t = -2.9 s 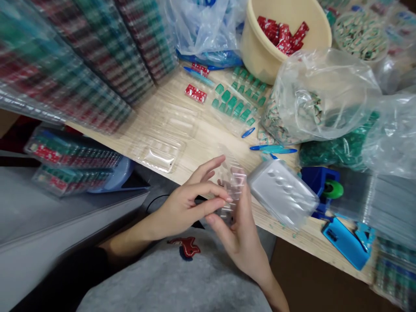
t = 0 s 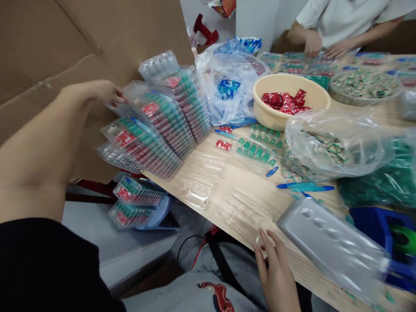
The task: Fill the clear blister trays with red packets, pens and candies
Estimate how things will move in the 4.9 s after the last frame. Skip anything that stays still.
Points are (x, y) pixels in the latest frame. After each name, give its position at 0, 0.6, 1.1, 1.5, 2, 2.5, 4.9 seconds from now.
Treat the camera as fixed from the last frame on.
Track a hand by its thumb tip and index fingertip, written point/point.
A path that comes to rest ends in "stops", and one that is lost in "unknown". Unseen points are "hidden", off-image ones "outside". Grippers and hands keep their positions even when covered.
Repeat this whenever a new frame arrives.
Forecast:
clear blister tray: (127, 100) (115, 77) (206, 162) (252, 181) (245, 169) (253, 177) (246, 187)
left hand: (131, 97)/(126, 96) (98, 79)/(103, 85) (188, 150)/(184, 160) (230, 201)/(229, 205) (231, 199)/(230, 174) (237, 172)/(245, 161) unknown
right hand: (257, 247)/(258, 230) (258, 249)/(257, 231) (252, 219)/(250, 199) (242, 214)/(273, 184) (269, 198)/(272, 184) (258, 202)/(257, 187) (264, 255)/(260, 243)

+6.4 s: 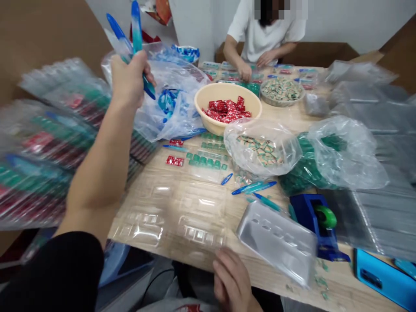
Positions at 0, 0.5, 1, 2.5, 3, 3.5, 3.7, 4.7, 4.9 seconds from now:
blue and teal pen: (136, 35) (193, 178) (211, 180) (192, 227) stops
blue and teal pen: (127, 48) (186, 214) (180, 217) (200, 186) stops
blue and teal pen: (140, 76) (192, 198) (199, 204) (204, 238) (152, 185) (164, 173) stops
blue and teal pen: hidden hidden hidden hidden hidden hidden hidden (165, 97) (147, 92)
left hand: (145, 61)/(146, 63) (190, 218)/(193, 222) (187, 219)/(191, 214) (183, 185)/(190, 181) (156, 191)/(145, 182) (157, 173)/(163, 172) (162, 149)/(166, 147) (171, 101)/(166, 96) (152, 99)/(153, 95)
right hand: (220, 271)/(212, 260) (188, 198)/(184, 188) (194, 196)/(198, 189) (198, 240)/(193, 225) (185, 225)/(190, 200) (208, 254)/(204, 242) (205, 261)/(205, 247) (207, 262)/(206, 248) (209, 259)/(206, 247)

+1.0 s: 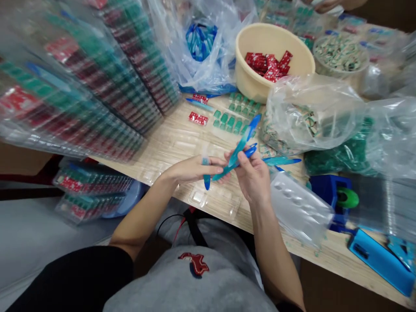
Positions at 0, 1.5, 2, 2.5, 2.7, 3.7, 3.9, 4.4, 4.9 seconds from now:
blue and teal pen: (243, 144) (214, 185) stops
blue and teal pen: (207, 173) (225, 150) stops
blue and teal pen: (235, 163) (232, 193) (182, 137) (188, 130) stops
blue and teal pen: hidden hidden hidden hidden hidden (206, 30) (193, 11) (159, 165) (173, 156)
left hand: (227, 172)/(227, 170) (215, 144)/(220, 141) (188, 144)/(177, 132) (183, 128)/(188, 129) (195, 100)/(199, 100) (210, 40)/(204, 32) (193, 28)/(195, 22) (153, 162)/(161, 159) (172, 164)/(171, 149)
right hand: (239, 151)/(236, 148) (229, 194)/(225, 181) (219, 178)/(226, 157) (230, 207)/(228, 198) (225, 213)/(226, 203) (226, 214)/(227, 204) (228, 212)/(227, 202) (223, 211)/(224, 200) (224, 212)/(223, 201)

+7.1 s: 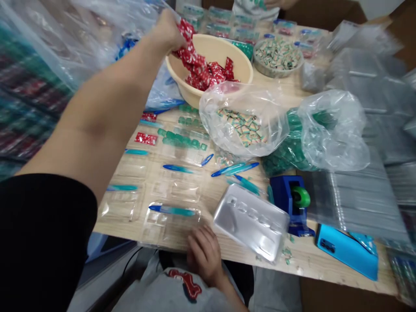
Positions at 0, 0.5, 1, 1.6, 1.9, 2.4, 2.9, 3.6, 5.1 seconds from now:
red patterned packet: (195, 91) (188, 107) (180, 128) (180, 217) (152, 208) (175, 234) stops
red patterned packet: hidden hidden (175, 133) (173, 226) (218, 216) (191, 230) (180, 243) (177, 187) (181, 187)
red patterned packet: hidden hidden (193, 119) (215, 201) (247, 206) (223, 215) (240, 230) (230, 221) (130, 169)
red patterned packet: hidden hidden (186, 114) (217, 191) (255, 200) (228, 206) (247, 223) (237, 210) (119, 205)
right hand: (192, 250)/(185, 240) (167, 229)/(167, 204) (184, 195)/(189, 172) (163, 229)/(165, 207) (205, 215)/(210, 208) (182, 236)/(191, 221) (177, 247)/(189, 228) (208, 225)/(206, 213) (163, 229)/(166, 205)

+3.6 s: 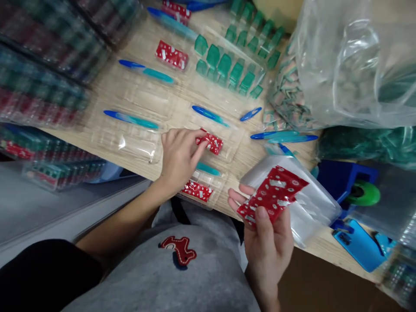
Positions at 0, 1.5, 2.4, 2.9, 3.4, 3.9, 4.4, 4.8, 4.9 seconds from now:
red patterned packet: (268, 198) (151, 101) stops
red patterned packet: (280, 189) (140, 143) stops
bunch of green and tan candies: hidden hidden hidden hidden hidden (356, 71) hidden hidden (284, 216)
left hand: (205, 144)/(208, 138) (113, 137)/(114, 133) (404, 34)/(397, 47) (329, 82)/(357, 73) (352, 74)/(358, 74) (364, 59)/(365, 64) unknown
right hand: (258, 203)/(257, 188) (194, 186)/(200, 161) (219, 209)/(221, 201) (220, 209)/(220, 200) (226, 211)/(223, 203) (232, 221)/(229, 213) unknown

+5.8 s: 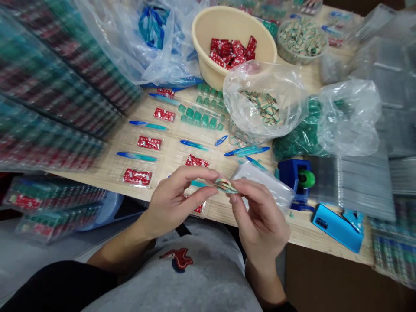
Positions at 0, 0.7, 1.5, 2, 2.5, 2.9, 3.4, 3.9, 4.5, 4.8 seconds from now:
bunch of green and tan candies: (225, 185) (226, 190) (213, 190) (195, 193) (189, 193) (173, 208) (167, 198) stops
left hand: (215, 191)/(221, 177) (223, 189)/(218, 188) (208, 189)/(206, 188) (190, 196)/(190, 190) (185, 192)/(180, 189) (168, 206)/(169, 204) (164, 199)/(168, 196) (163, 190)/(163, 187) (259, 111)/(268, 112) (262, 109)/(269, 113)
right hand: (232, 196)/(231, 184) (231, 200)/(245, 189) (211, 197)/(215, 190) (201, 197)/(200, 192) (191, 197)/(192, 193) (181, 211)/(180, 205) (196, 198)/(193, 193) (199, 202)/(193, 198) (211, 213)/(208, 205) (212, 212)/(207, 205)

